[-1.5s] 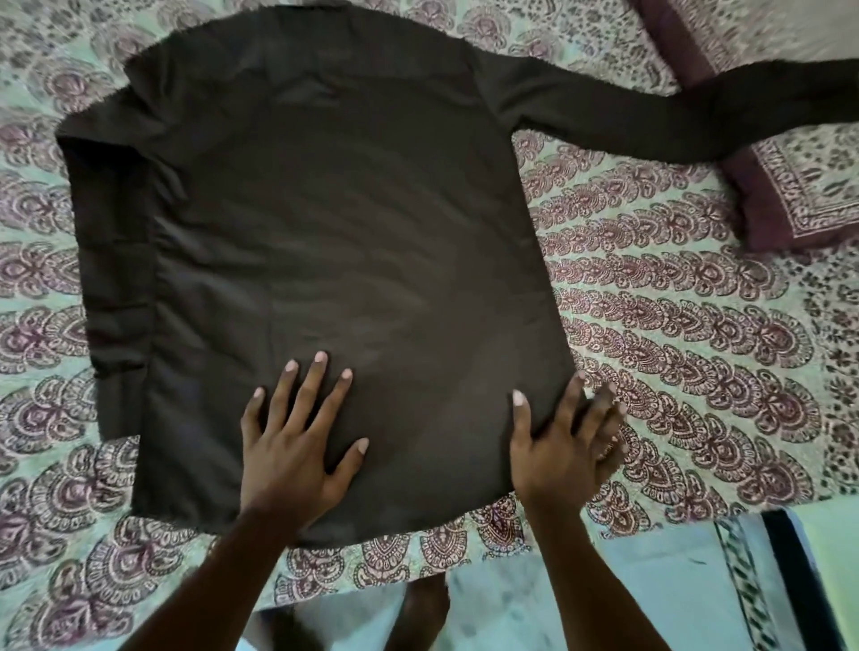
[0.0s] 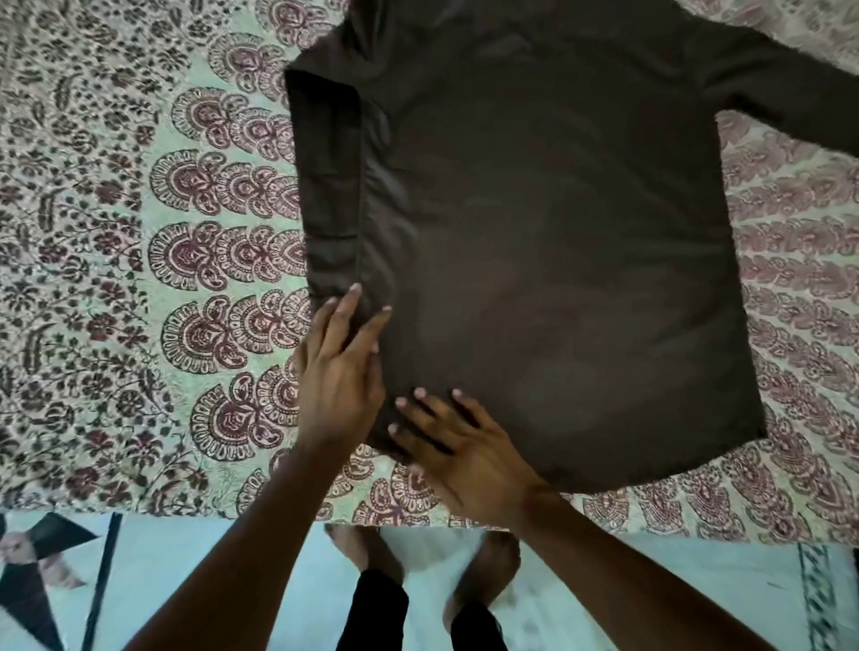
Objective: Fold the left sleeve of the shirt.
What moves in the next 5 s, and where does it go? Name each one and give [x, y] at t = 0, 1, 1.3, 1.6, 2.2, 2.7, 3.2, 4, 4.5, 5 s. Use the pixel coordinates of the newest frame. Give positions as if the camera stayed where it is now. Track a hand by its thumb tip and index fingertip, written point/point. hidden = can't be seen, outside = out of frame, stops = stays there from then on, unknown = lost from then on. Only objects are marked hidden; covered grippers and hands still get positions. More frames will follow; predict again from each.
dark brown long-sleeved shirt: [544, 201] [544, 201] [544, 201] [544, 201] [544, 201] [520, 151] [468, 113] [413, 61] [353, 42] [334, 52]
left hand: [372, 348]/[384, 310] [375, 290]/[387, 247] [360, 231]/[373, 217] [376, 174]/[377, 138] [354, 157]/[348, 128] [254, 106]/[246, 112] [100, 0]/[109, 4] outside outside/[25, 10] outside
right hand: [417, 458]/[399, 420] [427, 246]/[447, 208] [393, 294]/[392, 236] [421, 176]/[444, 125] [414, 132]/[405, 121] [319, 48]/[338, 93] outside outside outside [131, 64]/[122, 69]

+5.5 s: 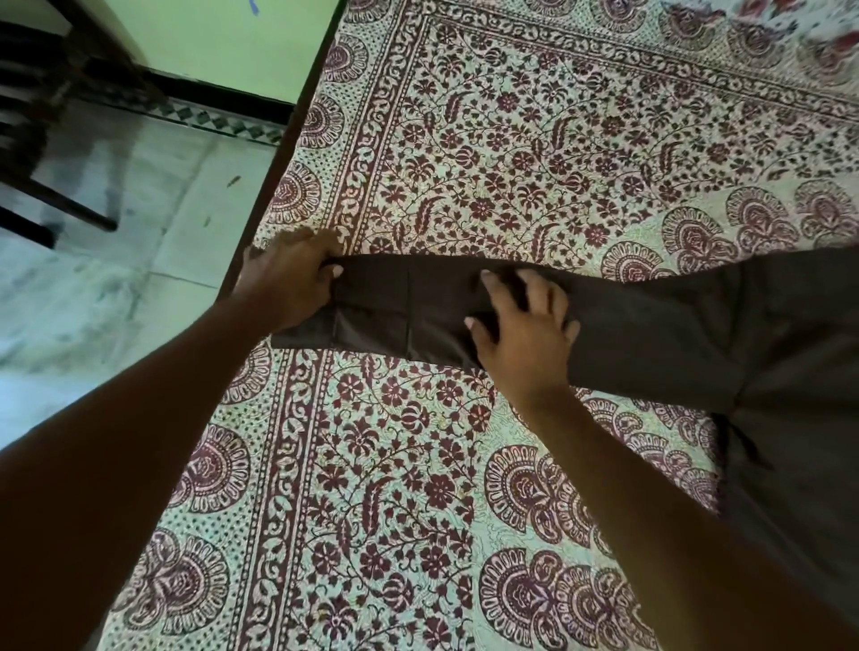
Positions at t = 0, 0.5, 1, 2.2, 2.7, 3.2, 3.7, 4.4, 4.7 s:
dark brown long-sleeved shirt: [812, 470] [829, 485] [829, 485] outside outside stops
left hand: [334, 268]/[333, 258] [419, 351]/[408, 295] [549, 384]/[555, 335] [739, 282]/[736, 253] [779, 361]/[758, 303] [703, 344]/[691, 287] [552, 330]/[517, 275] [329, 323]/[300, 280] [290, 321]/[265, 290]
right hand: [473, 317]/[489, 278] [476, 321]/[487, 286] [701, 376]/[700, 357] [829, 482]/[844, 448] [830, 481]/[843, 448] [806, 459]/[845, 428] [680, 348]/[716, 308] [457, 321]/[516, 272] [335, 342]/[363, 276]

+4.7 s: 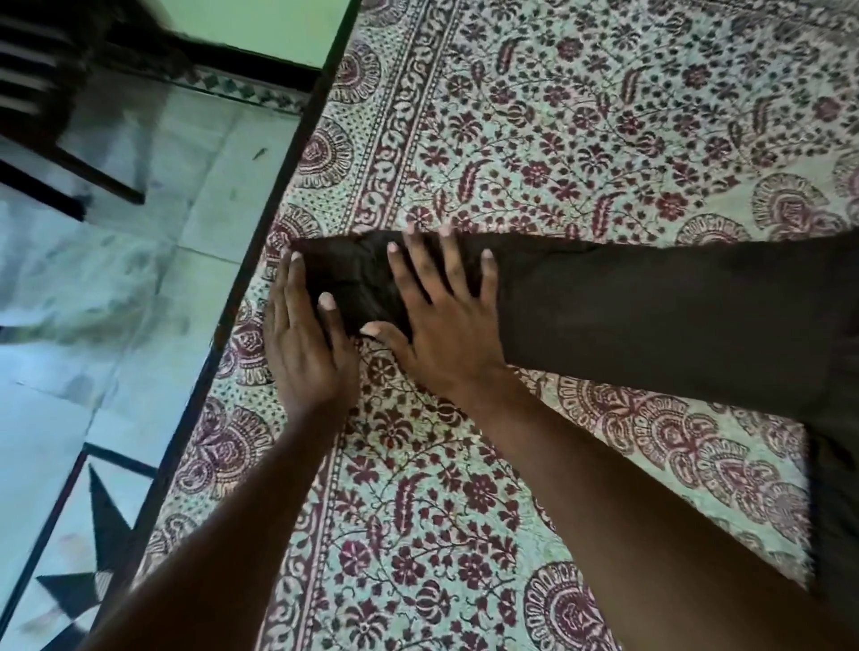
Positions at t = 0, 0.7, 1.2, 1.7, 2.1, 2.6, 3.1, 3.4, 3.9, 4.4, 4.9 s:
left hand: [319, 296]/[292, 260] [352, 300]/[345, 255] [457, 317]/[441, 258] [693, 337]/[703, 271] [840, 389]/outside outside outside outside outside outside [839, 580]/[821, 506]
right hand: [369, 321]/[400, 248] [377, 310]/[366, 263] [509, 330]/[504, 283] [740, 340]/[749, 296] outside outside outside outside outside outside outside

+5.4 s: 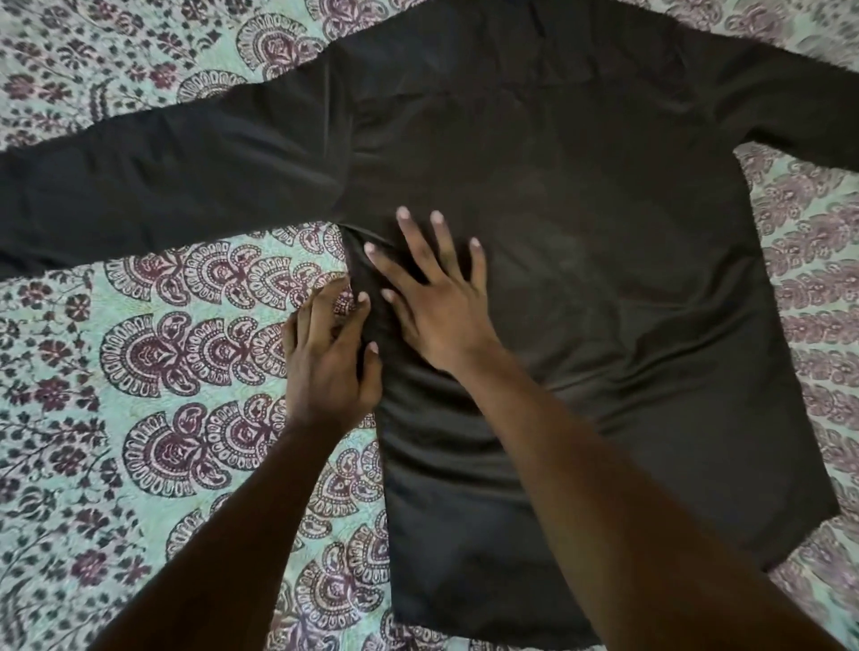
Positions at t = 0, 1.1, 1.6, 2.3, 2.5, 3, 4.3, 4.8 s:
left hand: [369, 342]/[359, 300] [376, 340]/[368, 293] [364, 337]/[360, 338] [364, 348]/[368, 317] [364, 348]/[366, 316] [456, 287]/[438, 220] [634, 601]/[661, 524] [541, 586]/[515, 509]
right hand: [389, 292]/[381, 247] [435, 234]/[459, 187] [419, 238]/[410, 202] [343, 170]/[325, 137] [365, 217]/[357, 171] [469, 250]/[483, 206] [738, 435]/[794, 406] [701, 504]/[771, 466]

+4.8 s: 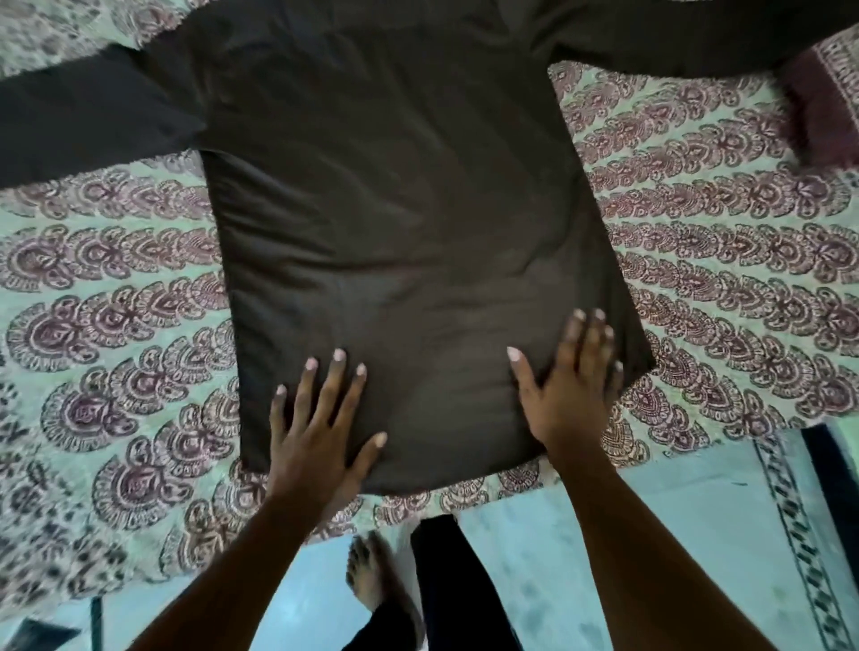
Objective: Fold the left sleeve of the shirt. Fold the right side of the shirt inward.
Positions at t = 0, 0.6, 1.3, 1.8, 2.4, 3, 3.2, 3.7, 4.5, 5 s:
dark brown long-sleeved shirt: [403, 195] [403, 195] [403, 195] [403, 195] [403, 195] [403, 195] [403, 195] [403, 195] [235, 159] [204, 140]
left hand: [377, 434]/[353, 370] [371, 330]/[340, 282] [435, 443]/[403, 393] [377, 408]/[338, 360] [364, 457]/[323, 389] [340, 489]/[335, 427] [292, 456]/[295, 422] outside outside outside
right hand: [517, 354]/[581, 319] [479, 266]/[502, 223] [500, 367]/[519, 320] [510, 341]/[532, 292] [473, 424]/[513, 370] [379, 454]/[377, 403] [362, 428]/[372, 396] [106, 250]/[121, 254] outside outside

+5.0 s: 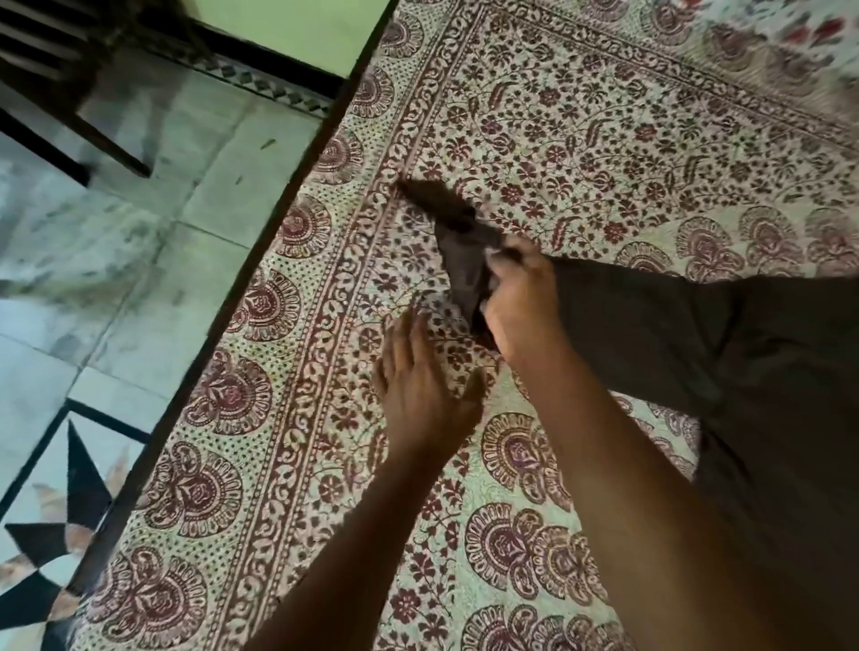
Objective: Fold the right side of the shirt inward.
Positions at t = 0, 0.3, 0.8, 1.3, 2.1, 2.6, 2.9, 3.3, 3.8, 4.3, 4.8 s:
dark brown long-sleeved shirt: [799, 503] outside [795, 500] [806, 509] outside outside outside outside outside stops
left hand: [479, 365]/[414, 311] [601, 349]/[589, 277] [832, 413]/outside outside outside outside/[851, 412] [811, 469]/[804, 420] [804, 471]/[795, 415] [800, 476]/[784, 416] [802, 475]/[787, 414] [810, 476]/[793, 417]
right hand: [491, 261]/[490, 248] [776, 305]/[793, 298] outside outside outside outside outside [816, 277]/[842, 264] [833, 379]/[819, 357] [822, 331]/[829, 281] [836, 348]/[837, 307]

